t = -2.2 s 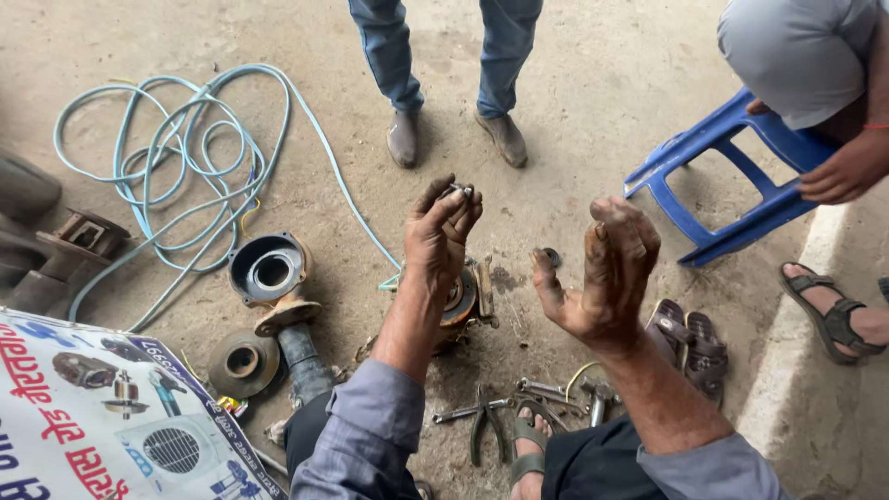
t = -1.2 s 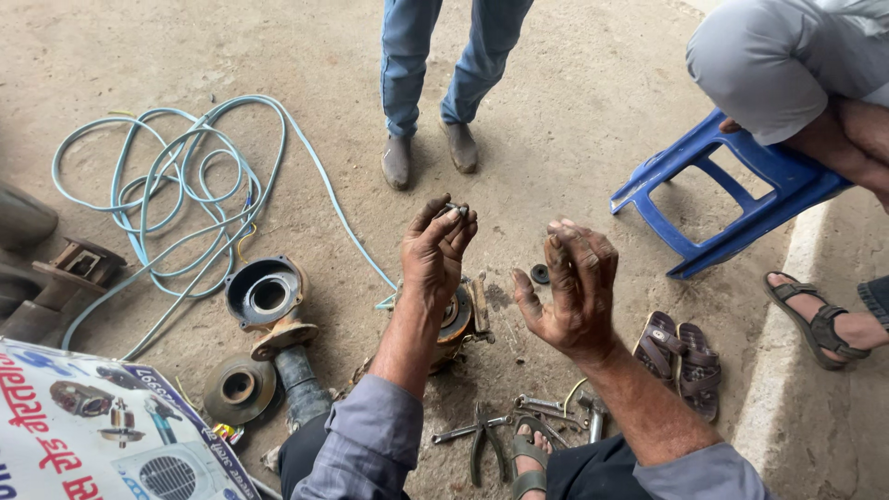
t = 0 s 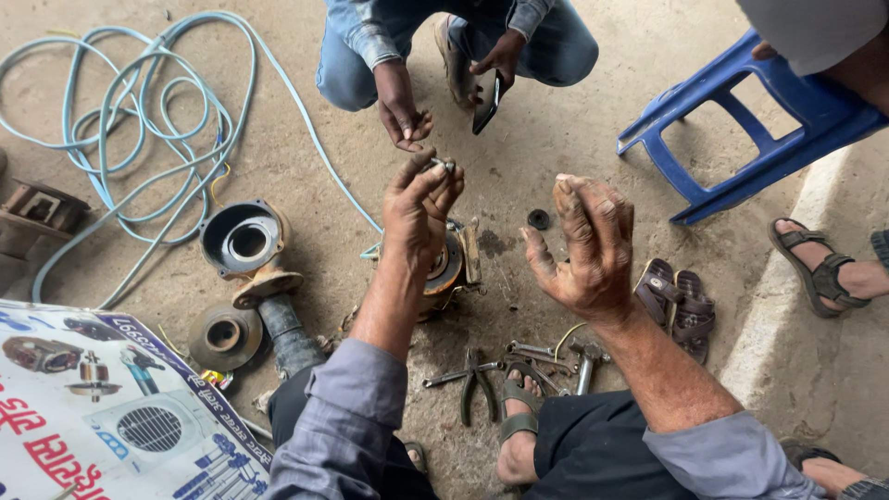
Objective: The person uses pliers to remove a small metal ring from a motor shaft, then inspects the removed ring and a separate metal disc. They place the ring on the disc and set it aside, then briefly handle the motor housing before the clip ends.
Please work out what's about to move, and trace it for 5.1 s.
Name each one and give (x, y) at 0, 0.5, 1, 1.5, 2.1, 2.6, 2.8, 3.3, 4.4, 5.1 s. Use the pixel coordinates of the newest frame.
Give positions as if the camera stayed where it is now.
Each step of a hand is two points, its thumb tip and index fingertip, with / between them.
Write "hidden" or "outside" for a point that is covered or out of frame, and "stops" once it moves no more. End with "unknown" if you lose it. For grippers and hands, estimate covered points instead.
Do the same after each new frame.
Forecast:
small metal nut: (446, 165) (409, 146) (399, 143) (389, 140) stops
left hand: (435, 170)/(430, 150) (394, 147)/(391, 131) (392, 142)/(394, 121) (376, 111)/(378, 121) (421, 251)/(395, 228) (423, 256)/(407, 235) (424, 247)/(404, 226) (281, 229)/(329, 205) (303, 224)/(340, 202) (430, 243)/(394, 220)
right hand: (530, 228)/(559, 182) (534, 237)/(572, 188) (556, 242)/(588, 189) (539, 236)/(559, 182) (445, 194)/(440, 140) (426, 206)/(414, 166) (440, 209)/(436, 173) (478, 203)/(472, 185) (485, 232)/(487, 206) (474, 204)/(473, 192)

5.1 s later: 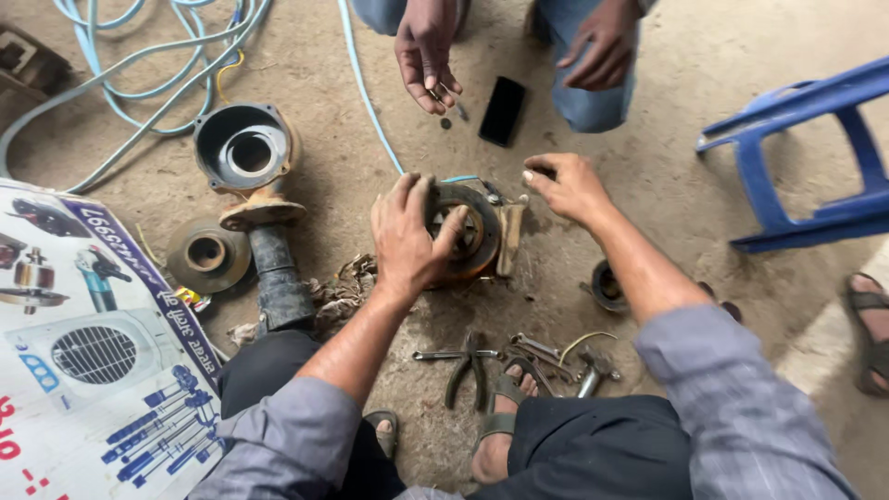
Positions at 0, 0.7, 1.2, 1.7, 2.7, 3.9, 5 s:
small dark metal washer: (446, 124) (446, 124) (453, 142) (497, 81) (543, 152) hidden (496, 130)
left hand: (461, 213)/(425, 173) (461, 236)/(430, 199) (458, 236)/(431, 200) (460, 223)/(432, 187) (484, 105)/(486, 96) (487, 122)/(494, 106) (486, 132)/(470, 89)
right hand: (523, 174)/(524, 159) (441, 134)/(436, 115) (443, 145)/(450, 145) (501, 96)/(510, 93) (555, 159)/(565, 157) (527, 161)/(544, 129) (484, 148)/(500, 116)

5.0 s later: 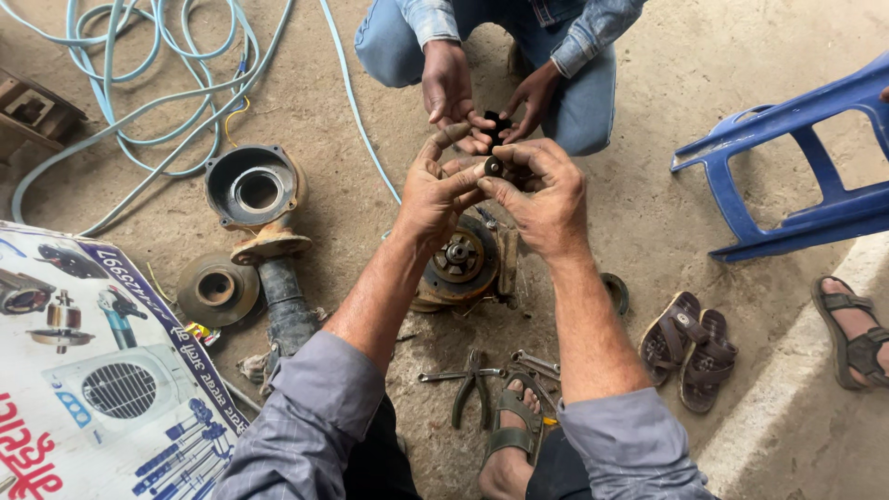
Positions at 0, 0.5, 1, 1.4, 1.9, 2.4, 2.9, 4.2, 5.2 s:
small dark metal washer: (493, 167) (490, 165) (480, 154) (484, 157) (486, 158) (490, 163) (492, 169) hidden hidden
left hand: (482, 166)/(465, 128) (478, 162)/(456, 128) (469, 156)/(450, 125) (470, 157)/(454, 121) (472, 160)/(452, 124) (474, 164)/(451, 124) (480, 171)/(457, 127) (313, 173)/(289, 134) (225, 283)/(202, 293)
right hand: (481, 181)/(495, 153) (477, 180)/(494, 154) (476, 180)/(500, 134) (476, 172)/(496, 143) (481, 173)/(496, 151) (482, 176)/(497, 156) (488, 185)/(500, 164) (432, 231)/(451, 189) (397, 302)/(393, 292)

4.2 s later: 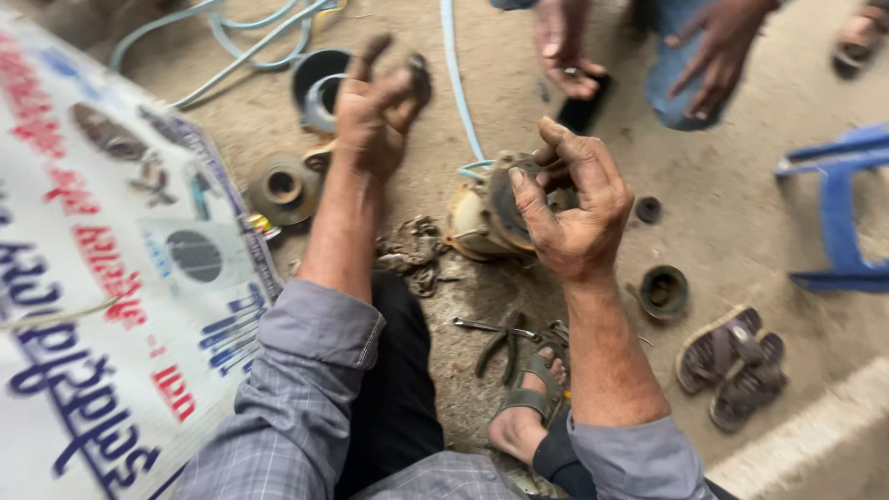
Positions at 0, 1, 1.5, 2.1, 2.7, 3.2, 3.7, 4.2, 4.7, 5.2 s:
round brass impeller disc: (283, 187) (283, 187) (280, 185) (316, 165) (535, 173) (538, 181) (517, 178) (512, 174) stops
left hand: (413, 82)/(393, 36) (292, 185)/(268, 190) (281, 165)/(257, 204) (309, 163)/(301, 151) (474, 158)/(513, 150) (487, 160)/(513, 146) (467, 157)/(493, 143) (458, 153)/(490, 141) (455, 153)/(484, 137) (449, 151)/(483, 140)
right hand: (528, 168)/(562, 125) (470, 235)/(467, 224) (613, 413)/(615, 401) (577, 279)/(585, 260) (554, 177)/(560, 159) (572, 174)/(573, 165) (544, 201)/(524, 167) (544, 197)/(515, 159) (552, 212)/(521, 173) (555, 215)/(518, 170)

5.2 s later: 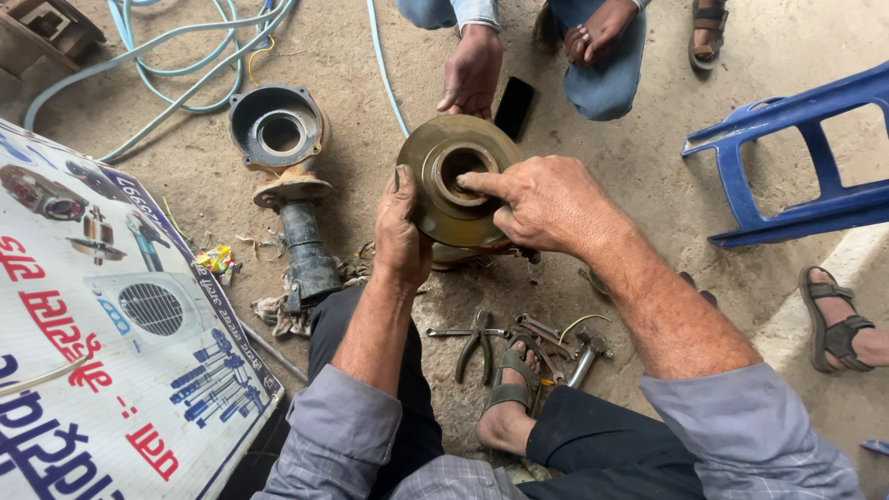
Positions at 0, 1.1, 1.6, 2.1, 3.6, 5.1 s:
small dark metal washer: hidden (489, 241) (525, 170) hidden hidden hidden
round brass impeller disc: (461, 178) (440, 162) (446, 163) (452, 162) (451, 72) (451, 72)
left hand: (401, 168)/(430, 155) (388, 162)/(410, 144) (393, 162)/(414, 151) (406, 168)/(418, 149) (388, 153)/(402, 148) (346, 159)/(341, 140)
right hand: (506, 214)/(466, 178) (494, 250)/(491, 237) (540, 169)/(534, 160) (455, 170)/(460, 146) (704, 41)/(641, 85) (645, 321)/(652, 293)

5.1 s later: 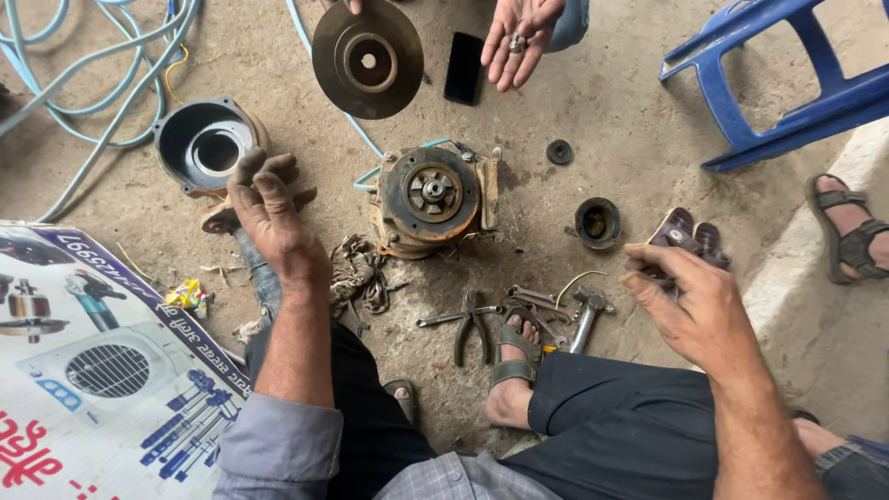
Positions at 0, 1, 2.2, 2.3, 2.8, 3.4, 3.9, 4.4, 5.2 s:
left hand: (262, 177)/(259, 155) (356, 174)/(305, 138) (333, 165)/(338, 175) (332, 166)/(337, 176) (320, 168)/(324, 179) (339, 167)/(340, 173) (364, 180)/(357, 178) (374, 187)/(364, 180) (352, 185)/(352, 184)
right hand: (624, 287)/(630, 253) (566, 308)/(626, 210) (554, 370)/(538, 311) (543, 387)/(528, 331) (531, 400)/(510, 339) (540, 379)/(521, 322) (539, 362)/(523, 312) (541, 362)/(518, 307) (560, 354)/(551, 298)

